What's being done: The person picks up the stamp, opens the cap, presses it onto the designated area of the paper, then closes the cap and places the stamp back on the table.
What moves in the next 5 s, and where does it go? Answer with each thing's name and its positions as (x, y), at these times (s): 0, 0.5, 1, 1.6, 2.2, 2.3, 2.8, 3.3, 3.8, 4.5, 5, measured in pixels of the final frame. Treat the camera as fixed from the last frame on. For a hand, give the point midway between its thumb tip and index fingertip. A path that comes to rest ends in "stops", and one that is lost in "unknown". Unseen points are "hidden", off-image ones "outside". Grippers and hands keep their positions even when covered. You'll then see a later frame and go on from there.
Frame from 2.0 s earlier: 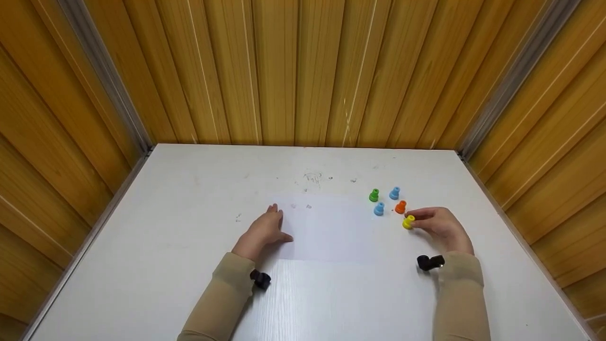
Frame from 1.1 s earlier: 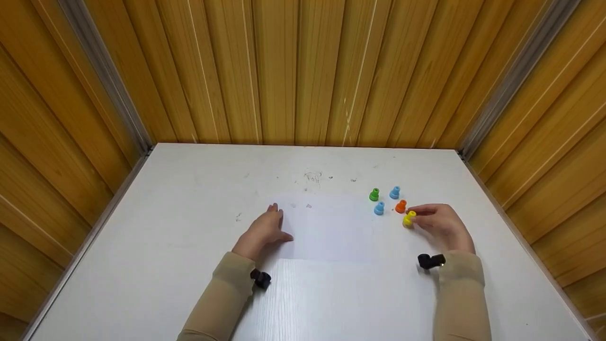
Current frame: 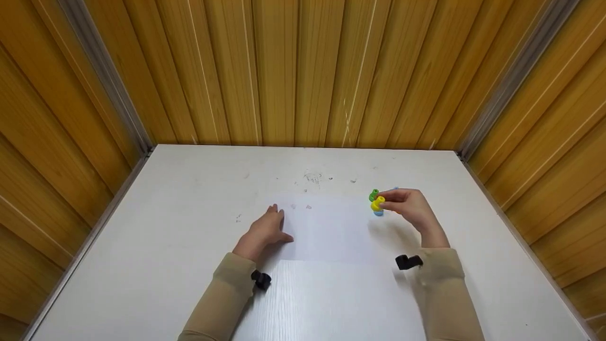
yellow stamp: (379, 203) (356, 201) (328, 209) (325, 210) (330, 198) (331, 196) (325, 200) stops
yellow stamp cap: (375, 207) (351, 206) (322, 213) (319, 214) (296, 201) (295, 201) (291, 202) stops
left hand: (292, 228) (310, 215) (328, 215) (326, 217) (305, 204) (302, 204) stops
right hand: (384, 202) (361, 200) (334, 209) (331, 211) (336, 199) (336, 196) (330, 203) (327, 206) stops

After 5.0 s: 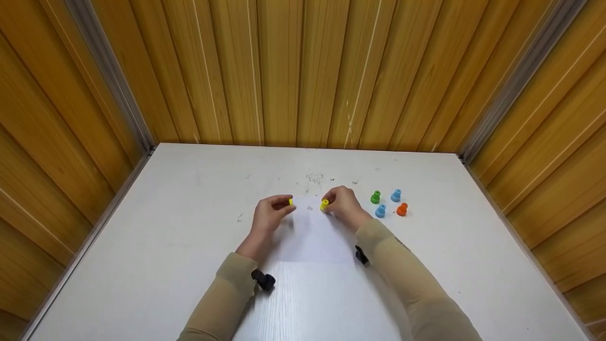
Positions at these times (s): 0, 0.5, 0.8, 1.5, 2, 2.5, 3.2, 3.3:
yellow stamp: (324, 205) (324, 204) (324, 204) (333, 183) (332, 208) (327, 215) stops
yellow stamp cap: (291, 202) (291, 202) (291, 201) (295, 201) (311, 211) (319, 217) stops
left hand: (299, 206) (299, 206) (298, 205) (303, 205) (319, 214) (325, 221) stops
right hand: (329, 210) (329, 210) (329, 210) (336, 186) (336, 210) (331, 217) stops

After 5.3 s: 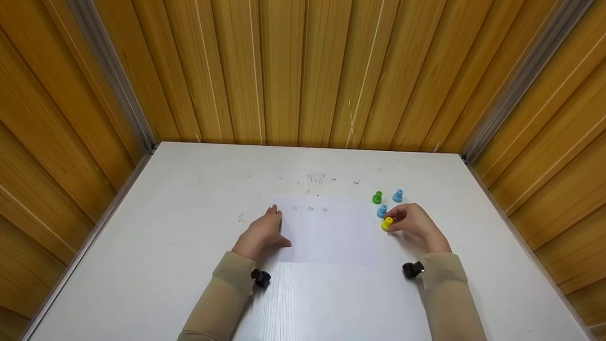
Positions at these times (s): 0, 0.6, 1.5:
right hand: (391, 227) (416, 200) (408, 210)

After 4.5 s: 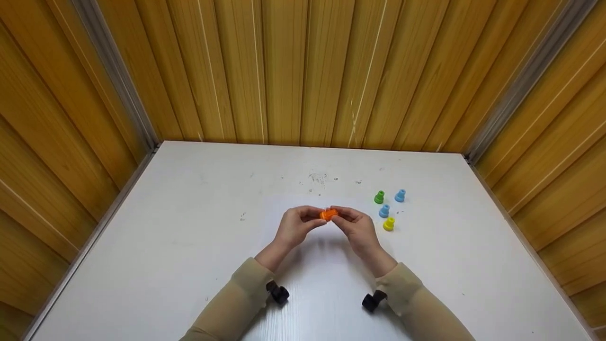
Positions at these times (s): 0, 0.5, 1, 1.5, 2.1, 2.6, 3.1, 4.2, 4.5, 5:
orange stamp: (329, 214) (345, 198) (344, 202) (344, 205) (344, 206) (343, 205) (344, 205) (344, 205) (344, 205) (355, 189)
orange stamp cap: (323, 216) (308, 205) (304, 204) (303, 205) (303, 205) (303, 205) (302, 205) (301, 204) (301, 204) (306, 204)
left hand: (331, 220) (316, 210) stops
right hand: (337, 215) (351, 199) (350, 204) (348, 208) (348, 210) (348, 211) (348, 211) (348, 211) (348, 209) (359, 191)

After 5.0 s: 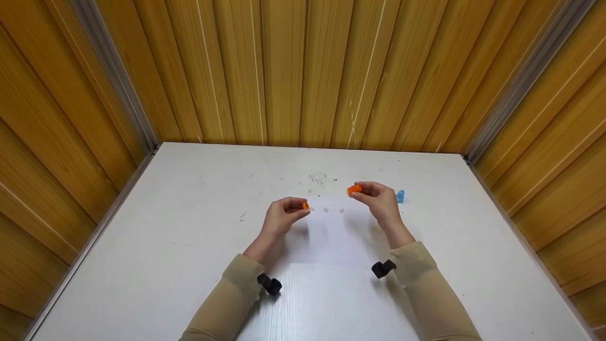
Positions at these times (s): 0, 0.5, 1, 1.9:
orange stamp: (354, 190) (338, 211) (331, 217) (336, 213)
orange stamp cap: (306, 206) (319, 215) (324, 219) (330, 216)
left hand: (313, 211) (327, 219) (331, 224) (327, 220)
right hand: (358, 192) (343, 213) (336, 219) (343, 214)

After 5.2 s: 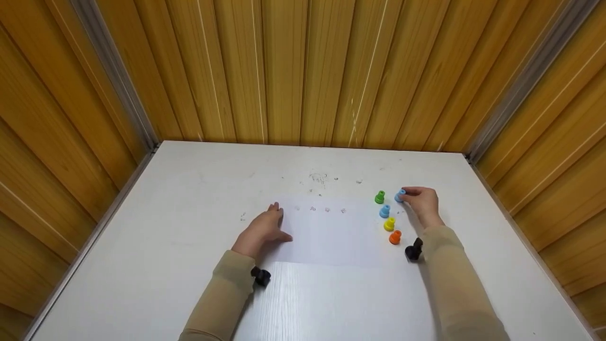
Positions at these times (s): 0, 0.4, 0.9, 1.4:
light blue stamp: (401, 195) (402, 194) (407, 189) (389, 188)
light blue stamp cap: (400, 200) (400, 199) (403, 193) (383, 192)
right hand: (407, 196) (409, 195) (414, 189) (396, 188)

